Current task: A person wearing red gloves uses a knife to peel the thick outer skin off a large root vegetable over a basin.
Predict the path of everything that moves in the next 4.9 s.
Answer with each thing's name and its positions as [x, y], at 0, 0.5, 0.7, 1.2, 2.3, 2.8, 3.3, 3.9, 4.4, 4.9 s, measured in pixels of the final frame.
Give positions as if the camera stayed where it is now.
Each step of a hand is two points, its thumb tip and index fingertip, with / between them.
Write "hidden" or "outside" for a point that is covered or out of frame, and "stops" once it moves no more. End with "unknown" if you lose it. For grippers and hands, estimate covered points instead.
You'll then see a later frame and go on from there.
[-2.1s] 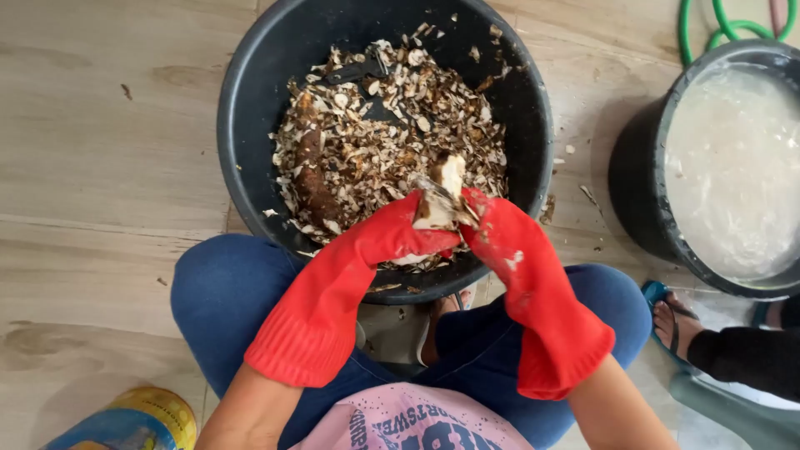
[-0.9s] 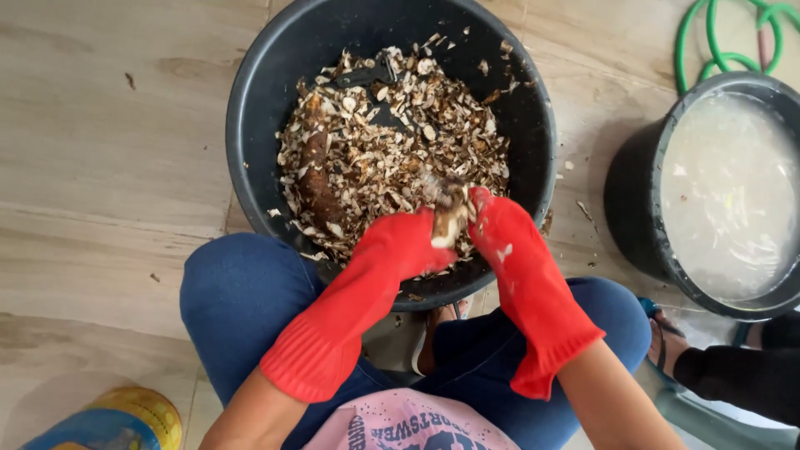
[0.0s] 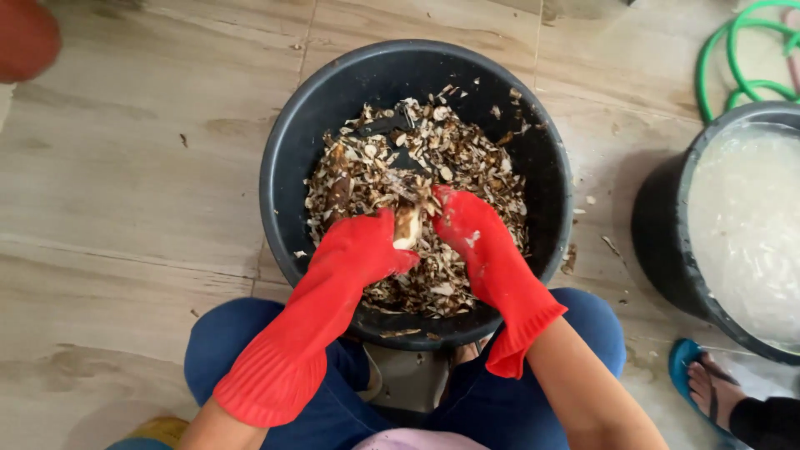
partly peeled curved root vegetable: [406, 226] [405, 208] [405, 200] [406, 203] [444, 242] [420, 236] [434, 230] [397, 197] [406, 205] [410, 212]
metal peeler knife with yellow handle: [431, 205] [460, 183] [449, 199] [437, 211] [457, 192] [454, 175] [500, 157] [429, 237] [436, 256] [438, 231]
left hand: [414, 264]/[382, 227] [435, 246]/[408, 205] [441, 234]/[423, 193] [425, 238]/[410, 204] [446, 303]/[429, 255] [433, 256]/[435, 239] [438, 200]/[480, 217] [367, 141]/[427, 136] [386, 153]/[442, 155] [392, 166]/[436, 174]
right hand: [437, 212]/[430, 215] [433, 185]/[427, 195] [439, 203]/[436, 188] [440, 214]/[440, 190] [464, 183]/[456, 178] [425, 185]/[408, 181] [458, 163]/[437, 145] [462, 297]/[416, 241] [443, 267]/[444, 235] [442, 243]/[442, 220]

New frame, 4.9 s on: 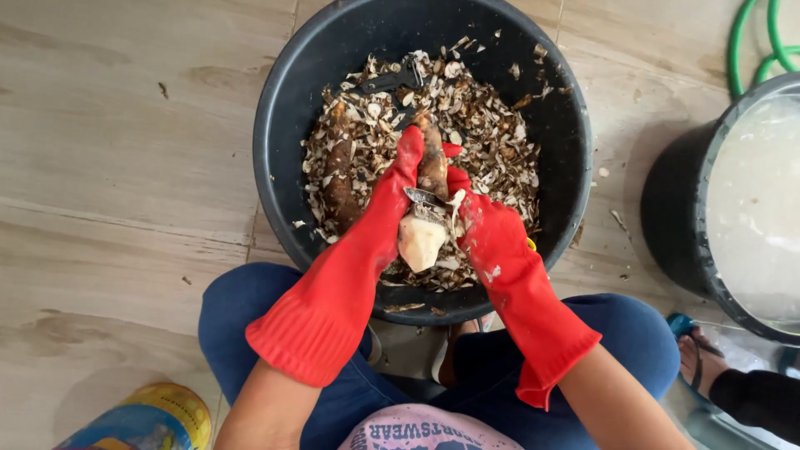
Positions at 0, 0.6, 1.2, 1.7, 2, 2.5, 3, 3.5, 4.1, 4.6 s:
partly peeled curved root vegetable: [429, 194] [427, 188] [441, 205] [434, 205] [449, 223] [429, 192] [440, 214] [431, 204] [445, 217] [438, 210]
metal peeler knife with yellow handle: [450, 209] [466, 219] [476, 187] [453, 220] [464, 192] [463, 224] [472, 187] [467, 222] [468, 185] [494, 185]
left hand: [412, 140]/[459, 150] [404, 130]/[451, 140] [430, 150]/[471, 164] [427, 148]/[473, 158] [457, 181]/[459, 207] [410, 138]/[444, 116] [430, 149]/[469, 134] [425, 140]/[461, 116] [439, 157]/[453, 135] [449, 165]/[455, 155]
right hand: [454, 222]/[455, 198] [495, 256]/[507, 228] [451, 208]/[459, 185] [444, 238]/[465, 201] [470, 202]/[475, 183] [478, 233]/[474, 216] [455, 191]/[470, 178] [474, 245]/[472, 210] [463, 209]/[467, 225] [467, 186]/[460, 185]

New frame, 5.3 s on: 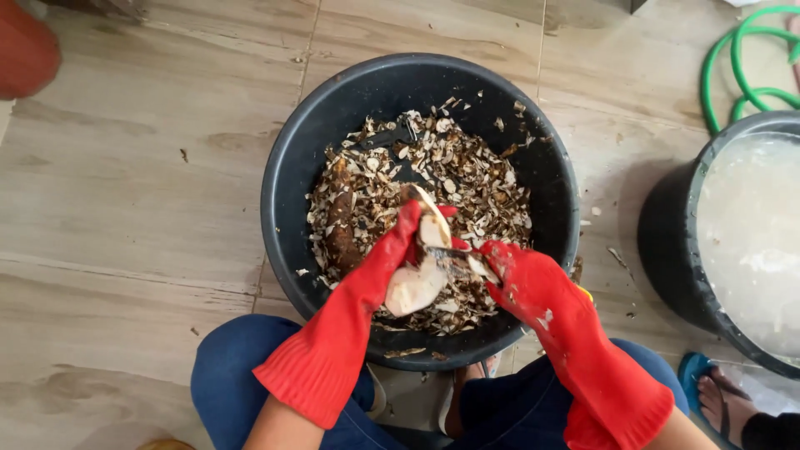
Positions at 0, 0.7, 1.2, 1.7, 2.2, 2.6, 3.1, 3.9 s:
partly peeled curved root vegetable: [429, 256] [455, 304] [432, 275] [440, 283] [433, 277] [448, 298] [444, 289] [447, 316]
metal peeler knife with yellow handle: [475, 261] [473, 245] [464, 275] [478, 248] [473, 274] [499, 235] [480, 279] [488, 248]
left hand: [406, 207]/[458, 213] [456, 250]/[472, 264] [428, 214]/[465, 215] [431, 227]/[457, 253] [433, 218]/[473, 234] [455, 241]/[470, 250] [467, 295]/[465, 258] [479, 319]/[481, 317]
right hand: [545, 285]/[536, 263] [483, 292]/[491, 272] [534, 338]/[497, 275] [510, 286]/[498, 247] [513, 310]/[505, 276] [491, 249]/[497, 235] [538, 306]/[522, 273] [451, 251]/[449, 234]

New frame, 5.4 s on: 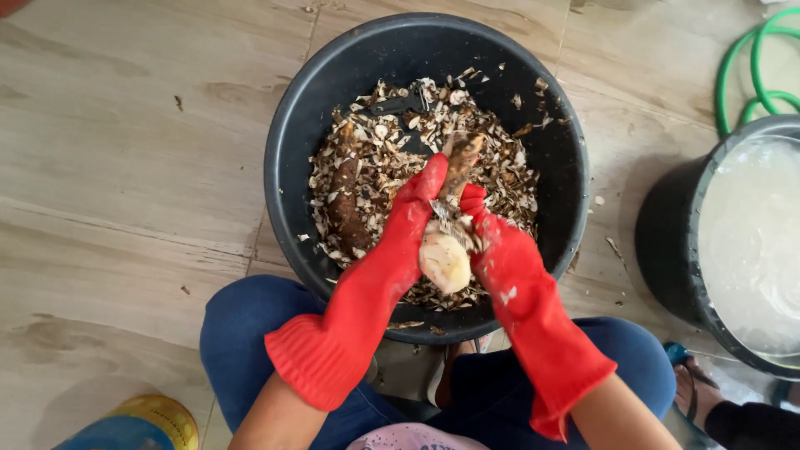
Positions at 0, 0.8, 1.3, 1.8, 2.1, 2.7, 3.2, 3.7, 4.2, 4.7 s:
partly peeled curved root vegetable: [449, 212] [446, 218] [447, 217] [449, 220] [451, 229] [452, 234] [473, 263] [451, 233] [450, 241] [466, 271]
metal peeler knife with yellow handle: [462, 231] [468, 246] [469, 228] [480, 228] [470, 226] [510, 201] [528, 186] [484, 228] [495, 217] [507, 193]
left hand: [437, 172]/[459, 174] [436, 182]/[478, 178] [431, 172]/[470, 183] [440, 179]/[465, 194] [439, 184]/[462, 195] [443, 205]/[473, 219] [470, 212]/[498, 236] [443, 185]/[488, 204] [449, 208]/[479, 248] [479, 223]/[495, 257]
right hand: [455, 247]/[465, 220] [512, 266]/[503, 242] [472, 252]/[472, 219] [481, 243]/[491, 220] [473, 239]/[477, 228] [512, 210]/[515, 208] [534, 180]/[522, 202] [494, 241]/[495, 217] [492, 230]/[505, 212] [507, 249]/[513, 246]

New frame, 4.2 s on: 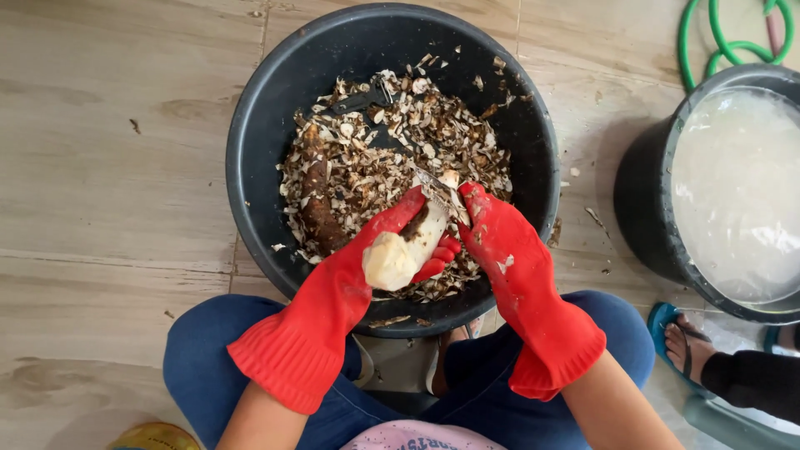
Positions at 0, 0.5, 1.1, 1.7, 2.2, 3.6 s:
partly peeled curved root vegetable: [420, 233] [435, 262] [409, 229] [405, 235] [411, 226] [387, 212]
metal peeler knife with yellow handle: [455, 204] [471, 177] [481, 201] [443, 258] [440, 247] [464, 203]
left hand: [415, 200]/[450, 236] [440, 212]/[464, 243] [412, 167]/[438, 172] [408, 181]/[443, 155] [408, 169]/[433, 151] [368, 181]/[393, 173]
right hand: [452, 218]/[466, 197] [476, 234]/[484, 230] [458, 207]/[455, 187] [468, 270]/[451, 238] [449, 251]/[437, 242] [436, 218]/[439, 196]

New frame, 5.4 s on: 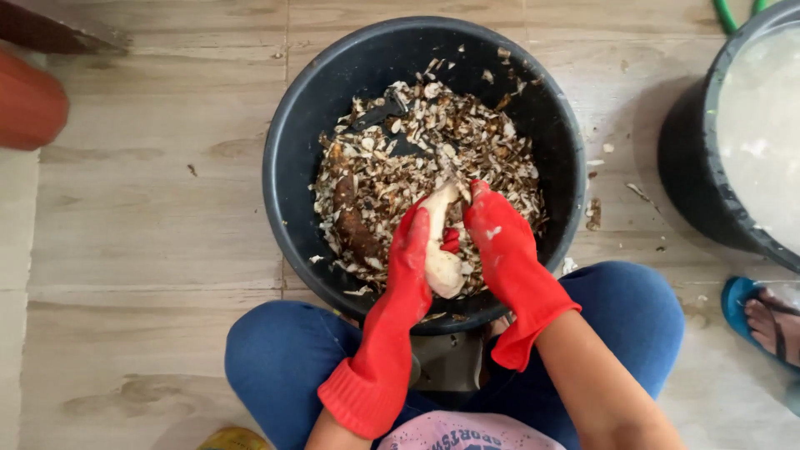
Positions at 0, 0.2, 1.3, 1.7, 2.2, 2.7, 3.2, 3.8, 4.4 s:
partly peeled curved root vegetable: [436, 238] [412, 225] [420, 233] [430, 232] [423, 245] [403, 239] [420, 233] [425, 227] [432, 227]
metal peeler knife with yellow handle: [461, 186] [451, 207] [437, 214] [470, 190] [445, 218] [473, 186] [478, 197] [448, 217] [446, 220]
left hand: [416, 206]/[429, 191] [392, 194]/[417, 173] [411, 211]/[426, 206] [417, 211]/[429, 199] [413, 213]/[425, 212] [390, 219]/[420, 224] [435, 217]/[447, 195] [444, 221]/[442, 190] [439, 230]/[435, 201]
right hand: [465, 213]/[473, 204] [450, 225]/[458, 222] [487, 226]/[458, 215] [485, 222]/[485, 197] [465, 253]/[459, 232] [466, 204]/[457, 203] [495, 216]/[478, 168] [455, 231]/[414, 166] [458, 233]/[454, 199]

